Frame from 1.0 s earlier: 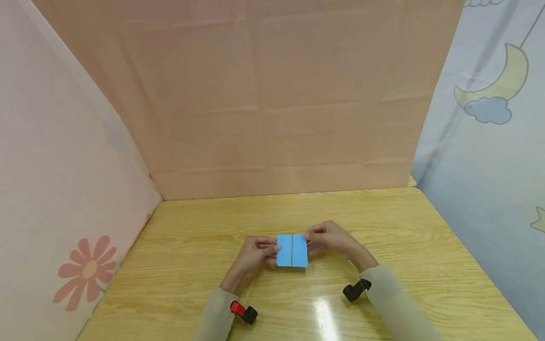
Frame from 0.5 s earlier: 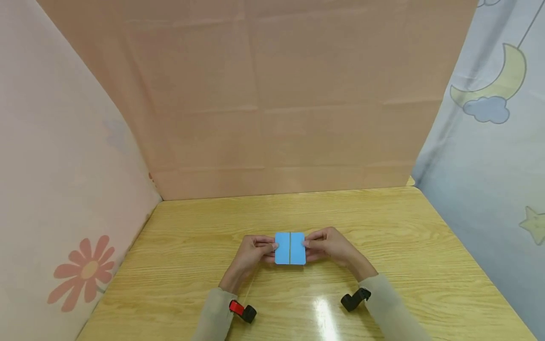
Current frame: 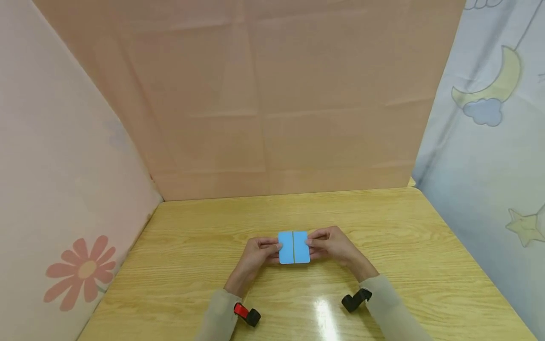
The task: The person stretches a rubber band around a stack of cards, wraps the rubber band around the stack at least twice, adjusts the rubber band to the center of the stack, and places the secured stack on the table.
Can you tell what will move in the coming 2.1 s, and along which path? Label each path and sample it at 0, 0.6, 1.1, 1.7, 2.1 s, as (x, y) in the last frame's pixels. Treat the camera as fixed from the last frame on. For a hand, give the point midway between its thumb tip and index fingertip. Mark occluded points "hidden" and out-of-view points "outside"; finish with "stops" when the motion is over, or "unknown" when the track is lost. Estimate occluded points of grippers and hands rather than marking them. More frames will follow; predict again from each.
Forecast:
stack of blue cards with rubber band: (294, 247) (296, 245) (295, 237) (293, 230) (293, 226)
left hand: (285, 247) (288, 245) (287, 237) (286, 229) (288, 226)
right hand: (310, 245) (312, 243) (311, 235) (309, 228) (309, 227)

